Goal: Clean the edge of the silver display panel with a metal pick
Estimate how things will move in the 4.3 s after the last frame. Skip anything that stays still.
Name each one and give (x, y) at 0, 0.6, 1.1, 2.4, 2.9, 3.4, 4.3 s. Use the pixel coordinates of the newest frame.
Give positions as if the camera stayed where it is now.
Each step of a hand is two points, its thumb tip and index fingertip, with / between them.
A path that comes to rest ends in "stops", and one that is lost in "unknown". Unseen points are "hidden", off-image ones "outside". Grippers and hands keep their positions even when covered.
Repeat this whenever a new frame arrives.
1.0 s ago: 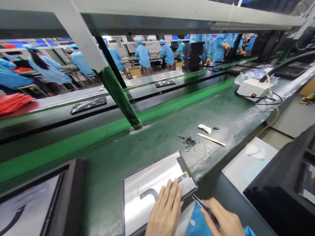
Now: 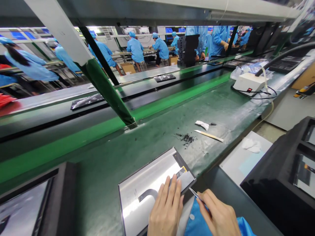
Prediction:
metal tweezers (pick): (199, 199) (199, 199) (201, 199) (196, 195) (196, 196) (196, 194) (205, 183)
right hand: (200, 199)/(197, 203) (200, 197)/(200, 209) (198, 197)/(198, 205) (193, 193)/(201, 205) (195, 196)/(197, 204) (196, 194)/(198, 204) (208, 184)/(206, 193)

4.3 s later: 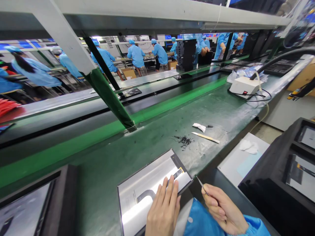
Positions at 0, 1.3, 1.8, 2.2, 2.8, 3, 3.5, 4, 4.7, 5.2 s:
metal tweezers (pick): (201, 184) (219, 166) (217, 167) (196, 184) (190, 208) (190, 207) (191, 208) (193, 207) (194, 201) (198, 191)
left hand: (174, 194)/(178, 182) (174, 194)/(177, 182) (174, 197)/(177, 184) (168, 212)/(172, 199) (178, 196)/(183, 203) (175, 193)/(180, 198) (180, 191)/(184, 197) (184, 192)/(188, 196) (176, 196)/(184, 182) (178, 197)/(185, 184)
right hand: (203, 184)/(203, 194) (222, 166)/(219, 174) (219, 166)/(216, 175) (197, 184)/(200, 194) (191, 206)/(198, 217) (190, 207)/(197, 215) (191, 212)/(198, 217) (192, 213)/(195, 217) (197, 200)/(196, 210) (201, 191)/(198, 200)

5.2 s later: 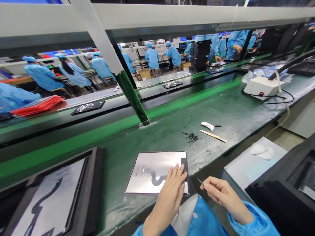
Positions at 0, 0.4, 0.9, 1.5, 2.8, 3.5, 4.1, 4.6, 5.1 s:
metal tweezers (pick): (201, 182) (196, 183) (194, 192) (194, 193) (200, 184) (208, 168) (210, 153) (193, 184) (193, 184)
left hand: (182, 185)/(189, 174) (184, 186)/(188, 194) (178, 188)/(183, 194) (186, 188)/(189, 194) (184, 178)/(191, 168) (182, 178)/(188, 162) (190, 179)/(194, 176) (185, 174)/(188, 180) (185, 174)/(189, 181)
right hand: (203, 181)/(201, 191) (198, 183)/(199, 193) (193, 189)/(193, 199) (194, 190)/(194, 199) (202, 179)/(202, 192) (207, 163)/(206, 173) (211, 150)/(210, 160) (192, 181)/(201, 193) (193, 183)/(193, 193)

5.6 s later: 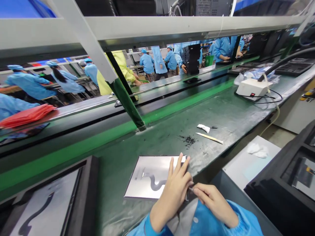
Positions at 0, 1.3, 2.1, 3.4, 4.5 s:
metal tweezers (pick): (192, 189) (201, 174) (209, 175) (196, 186) (193, 186)
left hand: (185, 179)/(189, 186) (180, 180)/(186, 168) (187, 143)/(189, 146) (177, 195)/(183, 174) (177, 195)/(184, 174)
right hand: (192, 187)/(199, 201) (202, 172)/(201, 181) (210, 177)/(210, 184) (198, 187)/(195, 189) (192, 185)/(197, 194)

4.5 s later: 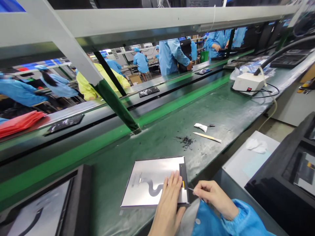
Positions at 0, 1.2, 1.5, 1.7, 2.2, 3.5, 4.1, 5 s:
silver display panel: (156, 182) (156, 182) (155, 183) (156, 182) (156, 182) (151, 184) (151, 184) (154, 191)
metal tweezers (pick): (192, 190) (199, 175) (203, 165) (205, 156) (211, 142) (199, 146) (205, 155) (195, 190)
left hand: (176, 199)/(182, 178) (175, 202)/(182, 177) (176, 203)/(182, 177) (175, 204)/(181, 177) (176, 203)/(181, 178) (184, 186)/(182, 168) (188, 143)/(187, 146) (172, 203)/(180, 184)
right hand: (191, 190)/(197, 198) (198, 175)/(201, 183) (202, 164)/(204, 171) (203, 156)/(204, 162) (208, 141)/(208, 145) (198, 145)/(199, 148) (204, 155)/(203, 158) (198, 189)/(193, 191)

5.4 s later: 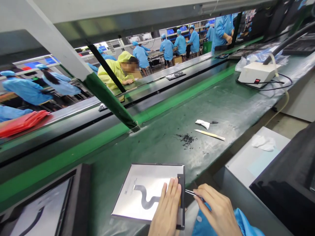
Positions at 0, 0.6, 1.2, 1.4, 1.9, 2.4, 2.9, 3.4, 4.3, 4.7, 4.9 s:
silver display panel: (153, 193) (153, 192) (153, 193) (153, 193) (153, 193) (153, 193) (153, 193) (153, 194) (140, 205) stops
metal tweezers (pick): (194, 194) (193, 192) (197, 193) (195, 194) (193, 192) (198, 191) (197, 194) (198, 193) (186, 194) (184, 195) (183, 195)
left hand: (170, 205)/(180, 187) (172, 206)/(180, 187) (171, 205)/(180, 186) (173, 205)/(181, 186) (173, 205)/(180, 186) (171, 206)/(180, 186) (171, 205)/(180, 186) (174, 204)/(181, 186) outside/(167, 218) stops
right hand: (199, 194)/(193, 196) (199, 192)/(193, 195) (198, 191)/(195, 195) (197, 193)/(193, 195) (197, 191)/(192, 196) (197, 189)/(194, 193) (194, 193)/(192, 195) (195, 193)/(193, 195) (189, 192)/(188, 195) stops

